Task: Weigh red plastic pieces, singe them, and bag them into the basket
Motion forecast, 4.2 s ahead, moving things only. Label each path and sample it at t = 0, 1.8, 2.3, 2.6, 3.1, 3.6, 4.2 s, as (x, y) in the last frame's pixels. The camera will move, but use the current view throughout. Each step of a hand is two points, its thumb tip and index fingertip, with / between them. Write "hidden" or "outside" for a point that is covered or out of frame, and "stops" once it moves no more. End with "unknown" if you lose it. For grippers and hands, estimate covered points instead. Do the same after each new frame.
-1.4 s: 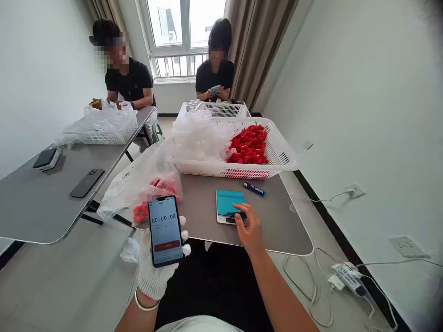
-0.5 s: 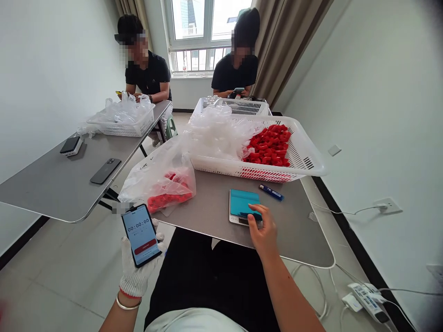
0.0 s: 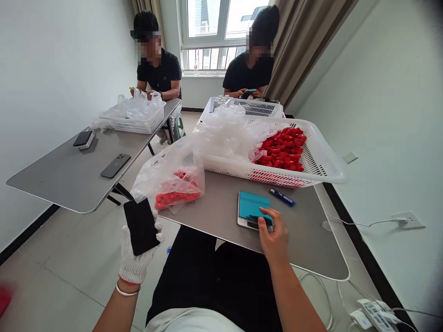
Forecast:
black smartphone: (141, 226) (90, 188) stops
small red plastic piece: hidden hidden hidden hidden (276, 177) (302, 195) (302, 195)
right hand: (260, 217)/(260, 211) (240, 194)/(227, 189) (167, 168)/(177, 178) unknown

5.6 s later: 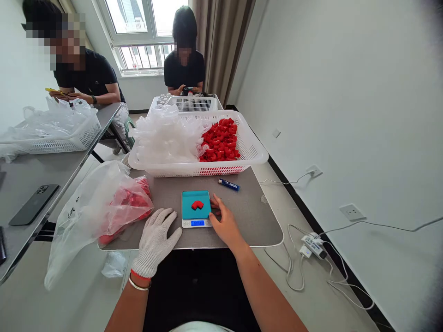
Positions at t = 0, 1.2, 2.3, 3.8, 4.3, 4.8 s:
small red plastic piece: (197, 205) (197, 205) (197, 205) (197, 195) (198, 197) (202, 195)
right hand: (211, 213)/(211, 193) (219, 205)/(217, 201) (207, 194)/(206, 189) (202, 195)/(201, 194) (202, 197)/(201, 197) (206, 195)/(206, 195)

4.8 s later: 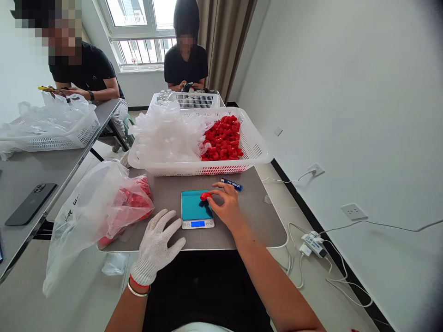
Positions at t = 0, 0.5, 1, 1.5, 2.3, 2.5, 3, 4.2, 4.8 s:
small red plastic piece: (206, 196) (213, 192) (214, 194) (210, 195) (197, 203) (197, 203) (197, 203) (197, 203) (202, 193)
left hand: (178, 235)/(181, 221) (218, 241)/(214, 222) (212, 245)/(213, 227) (182, 228)/(179, 212) (185, 232)/(180, 211) (185, 232)/(180, 211) (184, 231)/(179, 211) (186, 226)/(181, 212) (192, 194)/(192, 189)
right hand: (209, 195)/(208, 195) (217, 193)/(216, 193) (217, 193)/(216, 193) (211, 196)/(211, 195) (217, 193)/(216, 191) (208, 199)/(209, 196) (204, 202)/(204, 199) (200, 204)/(202, 200) (204, 195)/(205, 190)

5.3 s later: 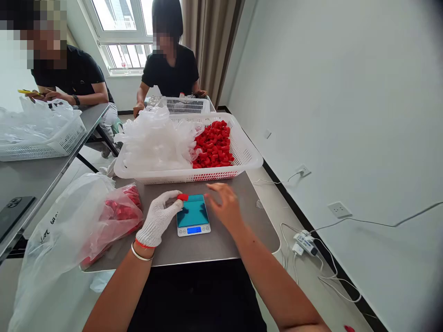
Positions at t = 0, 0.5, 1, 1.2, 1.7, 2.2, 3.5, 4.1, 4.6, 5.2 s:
blue lighter: (221, 191) (218, 190) (209, 187) (209, 191) (199, 197) (201, 197) (202, 197) (205, 199) (198, 205) (206, 196)
left hand: (182, 200)/(181, 193) (179, 199)/(174, 195) (180, 199)/(176, 190) (182, 200)/(178, 193) (186, 204)/(182, 198) (185, 205)/(181, 198) (184, 204)/(180, 196) (180, 199)/(177, 195) (185, 206)/(187, 200) (181, 199)/(177, 192)
right hand: (207, 194)/(205, 187) (213, 191)/(212, 185) (205, 188)/(203, 189) (208, 187)/(211, 199) (202, 192)/(205, 206) (202, 193)/(205, 205) (205, 194)/(207, 204) (195, 196)/(196, 198) (186, 206)/(185, 201) (197, 194)/(198, 199)

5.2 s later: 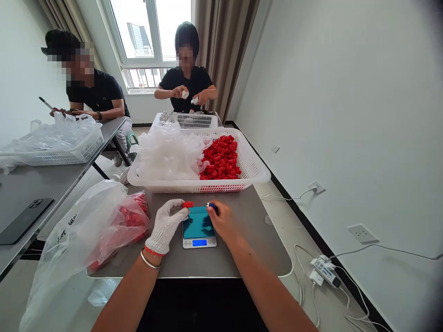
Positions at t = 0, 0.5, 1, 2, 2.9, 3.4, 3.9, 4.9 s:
small red plastic piece: (188, 205) (194, 208) (193, 209) (192, 210) (196, 213) (199, 213) (196, 209) (181, 203)
blue lighter: (213, 207) (208, 208) (209, 207) (216, 203) (224, 208) stops
left hand: (189, 209)/(185, 202) (193, 213)/(189, 207) (193, 214)/(190, 208) (192, 211)/(190, 206) (193, 213)/(196, 212) (192, 214)/(195, 207) (194, 212)/(195, 210) (180, 205)/(185, 198)
right hand: (204, 205)/(205, 210) (209, 202)/(212, 218) (211, 203)/(210, 216) (213, 200)/(214, 209) (195, 216)/(197, 217) (199, 213)/(198, 215) (197, 211)/(196, 208) (204, 162)/(200, 159)

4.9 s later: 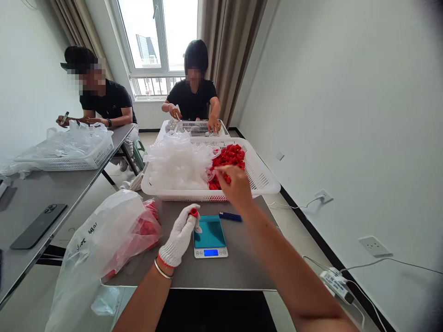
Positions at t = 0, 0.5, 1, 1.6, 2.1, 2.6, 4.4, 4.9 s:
small red plastic piece: (195, 213) (188, 211) (184, 215) (198, 228) (193, 256) (223, 255) hidden hidden
small translucent plastic bag: hidden (206, 145) (215, 145) (215, 226) (214, 232) (228, 244) (226, 172) (226, 172)
left hand: (194, 215)/(198, 207) (191, 211)/(194, 208) (188, 218)/(192, 210) (201, 231)/(204, 221) (193, 255)/(194, 240) (213, 258)/(213, 233) unknown
right hand: (218, 174)/(212, 170) (210, 139)/(210, 143) (212, 135)/(228, 143) (230, 231)/(242, 234) (242, 222)/(254, 233) (256, 228)/(257, 237) (117, 243)/(107, 249) unknown

